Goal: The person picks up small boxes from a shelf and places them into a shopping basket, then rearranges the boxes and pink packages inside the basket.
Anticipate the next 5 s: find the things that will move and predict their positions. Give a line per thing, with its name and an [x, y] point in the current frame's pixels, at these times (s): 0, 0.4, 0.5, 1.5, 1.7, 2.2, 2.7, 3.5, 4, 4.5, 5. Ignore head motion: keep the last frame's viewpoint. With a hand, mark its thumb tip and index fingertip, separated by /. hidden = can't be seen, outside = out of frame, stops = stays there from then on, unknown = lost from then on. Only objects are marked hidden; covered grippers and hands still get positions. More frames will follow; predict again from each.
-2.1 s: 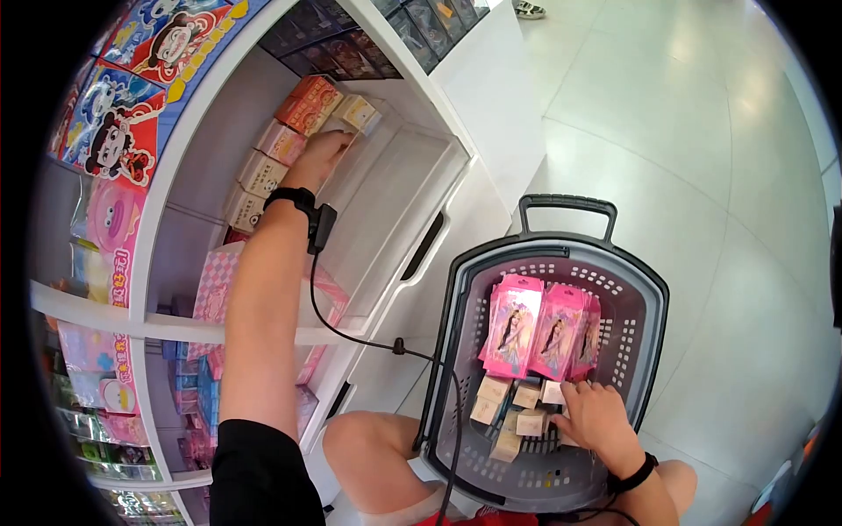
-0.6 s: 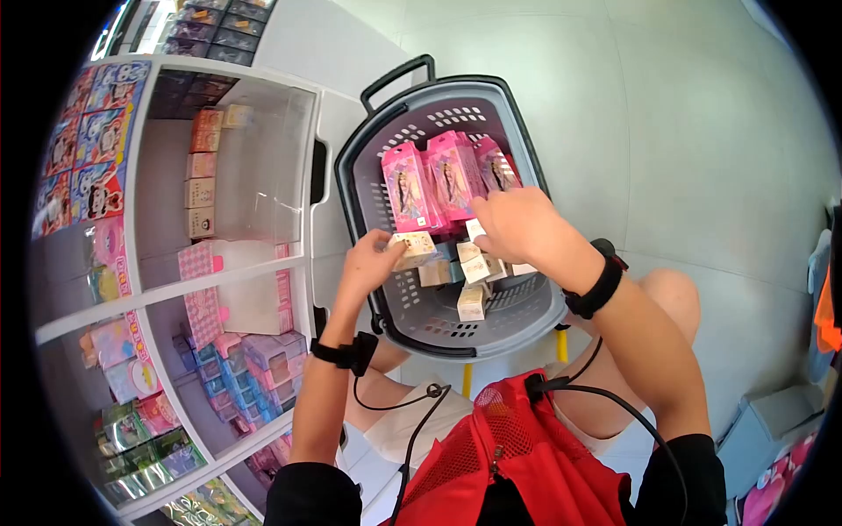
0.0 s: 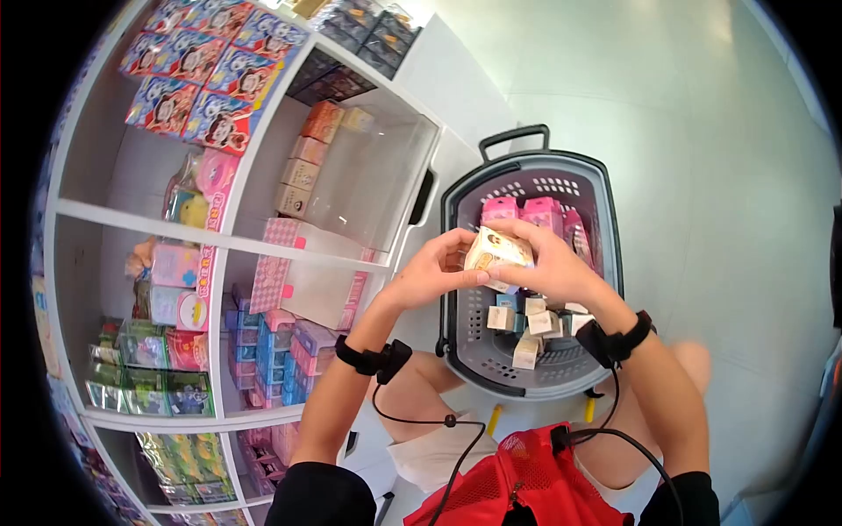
small cream and blue box: [497, 256] [368, 143] [348, 130] [367, 121] stops
small cream and blue box: [500, 317] [500, 317] [500, 317] [500, 317] [500, 317] [500, 317] [505, 317] [346, 161] [333, 147] [346, 159] [345, 152]
left hand: [485, 271]/[487, 244] [364, 147]/[360, 146] [346, 129]/[340, 129] [361, 117]/[345, 122] [360, 120]/[344, 127] [383, 123]/[380, 125] [495, 328]/[504, 300] [340, 160]/[339, 165] [328, 132]/[321, 146] [343, 149]/[336, 140] [341, 153]/[332, 138]
right hand: [497, 267]/[491, 224] [498, 268]/[499, 238] [502, 280]/[502, 256] [504, 267]/[507, 255] [503, 268]/[506, 256] [519, 251]/[527, 256] [543, 257]/[553, 252] [524, 267]/[535, 247] [534, 260]/[546, 241] stops

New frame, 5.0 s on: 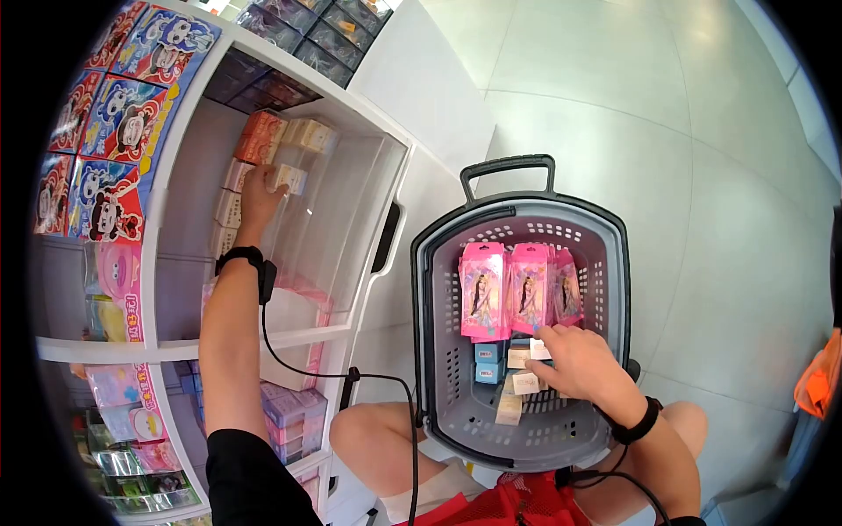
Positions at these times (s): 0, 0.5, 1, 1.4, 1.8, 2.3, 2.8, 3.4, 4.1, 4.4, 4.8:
small cream and blue box: [288, 179] [296, 162] stops
small cream and blue box: [525, 383] [525, 383] [525, 383] [525, 383] [529, 375] [504, 380] [262, 179] [309, 162] stops
left hand: [282, 183]/[270, 163] [290, 170]/[280, 149] [286, 144]/[274, 143] [524, 385]/[519, 362] [526, 391]/[521, 363] [497, 393]/[497, 364] [268, 178]/[262, 181] [294, 154]/[295, 159] [428, 269]/[429, 259] [542, 374]/[545, 338] [541, 362]/[538, 335]
right hand: [534, 361]/[545, 332] [532, 360]/[541, 330] [540, 357]/[549, 336] [580, 355]/[580, 343] [584, 364]/[589, 350] [532, 407]/[532, 362] [527, 399]/[528, 363] [556, 357]/[567, 330] [567, 346]/[579, 333] [572, 347]/[584, 336] [571, 353]/[586, 336]

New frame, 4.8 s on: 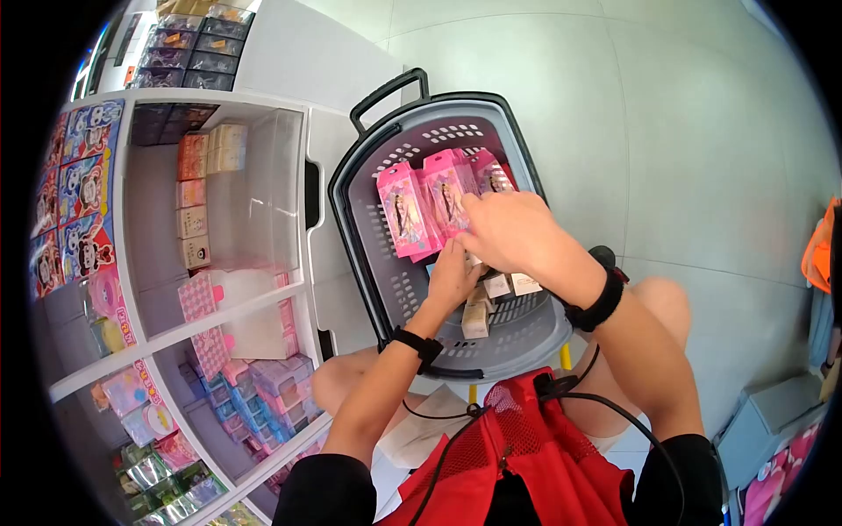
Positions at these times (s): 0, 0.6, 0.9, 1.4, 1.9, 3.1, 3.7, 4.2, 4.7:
small cream and blue box: [471, 258] [207, 187] [205, 191] [221, 193] [221, 185] [220, 183] [220, 183] [220, 183] hidden
small cream and blue box: hidden hidden hidden hidden hidden [491, 257] [216, 213] [208, 191] [232, 182]
left hand: [481, 263]/[470, 236] [199, 208]/[200, 195] [197, 193]/[200, 197] [215, 195]/[206, 196] [219, 184]/[206, 188] [502, 263]/[497, 238] [214, 221]/[213, 215] [201, 193]/[197, 196] [217, 183]/[213, 183]
right hand: [467, 232]/[483, 213] [457, 247]/[472, 220] [456, 246]/[469, 219] [469, 244]/[480, 217] [467, 244]/[479, 217] [502, 215]/[508, 201] [471, 237]/[483, 214] [476, 231]/[487, 208] [478, 233]/[488, 210]

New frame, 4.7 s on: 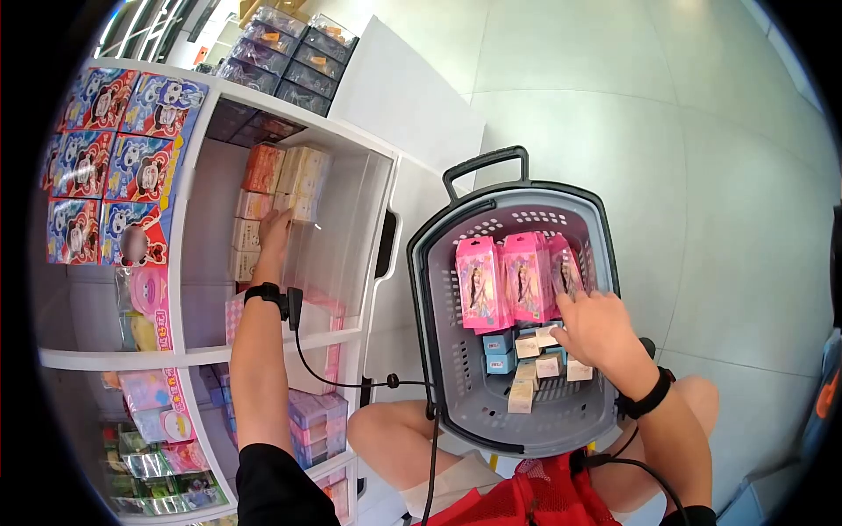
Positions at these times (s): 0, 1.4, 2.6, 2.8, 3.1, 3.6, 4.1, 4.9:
small cream and blue box: [526, 346] [535, 342] [256, 239] [273, 243] [284, 237] [287, 228] [289, 230] [294, 233]
small cream and blue box: [547, 337] [547, 337] [547, 337] [547, 337] [547, 337] [547, 337] [547, 337] [544, 357]
left hand: [288, 206]/[282, 202] [527, 355]/[533, 336] [261, 244]/[247, 238] [271, 244]/[259, 237] [286, 237]/[269, 230] [287, 226]/[265, 221] [308, 224]/[295, 217] [556, 373]/[555, 349]

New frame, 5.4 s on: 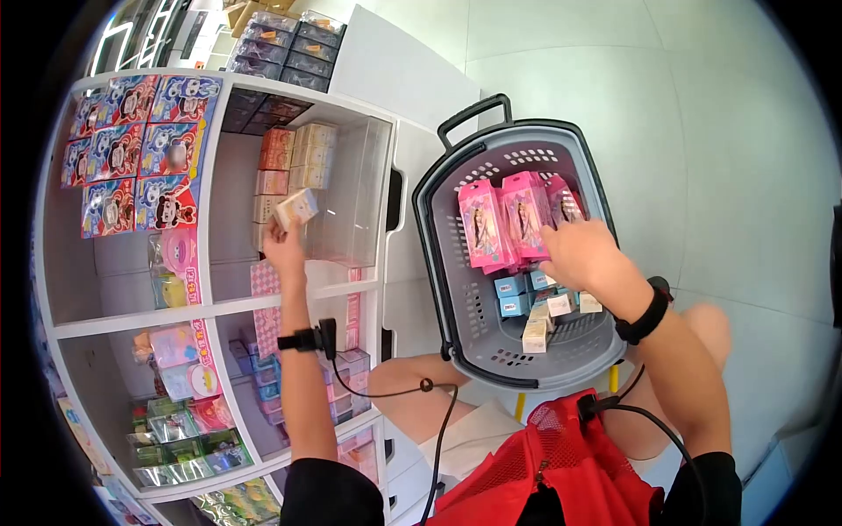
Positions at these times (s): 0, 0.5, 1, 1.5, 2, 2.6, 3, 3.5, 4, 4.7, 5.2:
small cream and blue box: hidden [553, 266] [553, 266] [553, 266] [553, 266] [553, 266] [553, 266] [553, 266] [550, 272] [547, 279] [292, 212]
left hand: [295, 214]/[282, 210] [284, 195]/[277, 198] [284, 202]/[284, 201] [295, 202]/[290, 201] [294, 205]/[290, 199] [294, 196]/[293, 192] [295, 194]/[294, 191] [291, 197]/[293, 192] [525, 289]/[528, 262] [539, 287]/[533, 266] [294, 220]/[278, 215]
right hand: [548, 261]/[557, 238] [556, 244]/[561, 229] [560, 242]/[567, 227] [564, 238]/[566, 228] [563, 239]/[564, 231] [556, 249]/[567, 228] [564, 238]/[565, 229] [564, 242]/[564, 230] [557, 246]/[566, 229] [585, 241]/[590, 231] [556, 266]/[566, 250]

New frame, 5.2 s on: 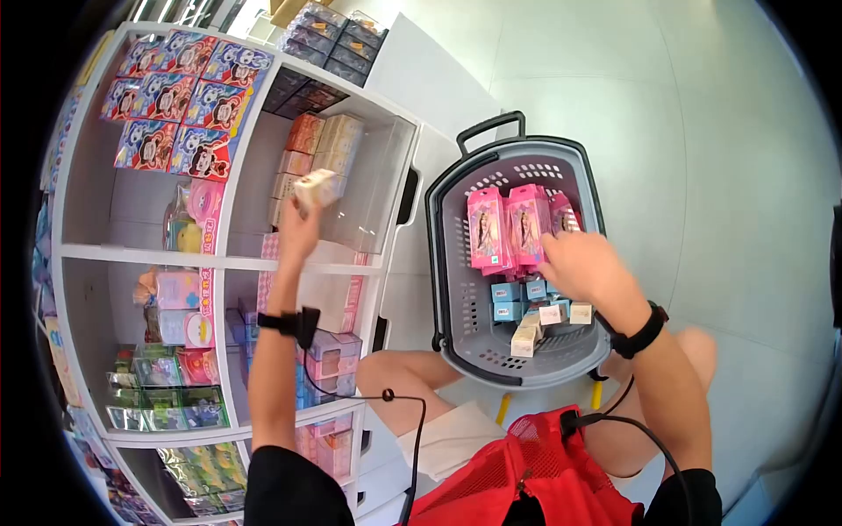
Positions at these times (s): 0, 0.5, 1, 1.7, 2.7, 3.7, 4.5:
small cream and blue box: [316, 188] [306, 208] [317, 200] [319, 198] stops
left hand: [316, 195]/[301, 189] [299, 209]/[297, 210] [311, 202]/[304, 203] [319, 197]/[307, 205] [319, 193]/[318, 200] [304, 195]/[288, 193] [583, 286]/[585, 275]
right hand: [548, 263]/[559, 251] [559, 256]/[569, 242] [545, 255]/[553, 236] [548, 259]/[558, 242] [550, 258]/[561, 243] [552, 254]/[561, 239] [579, 251]/[584, 239]

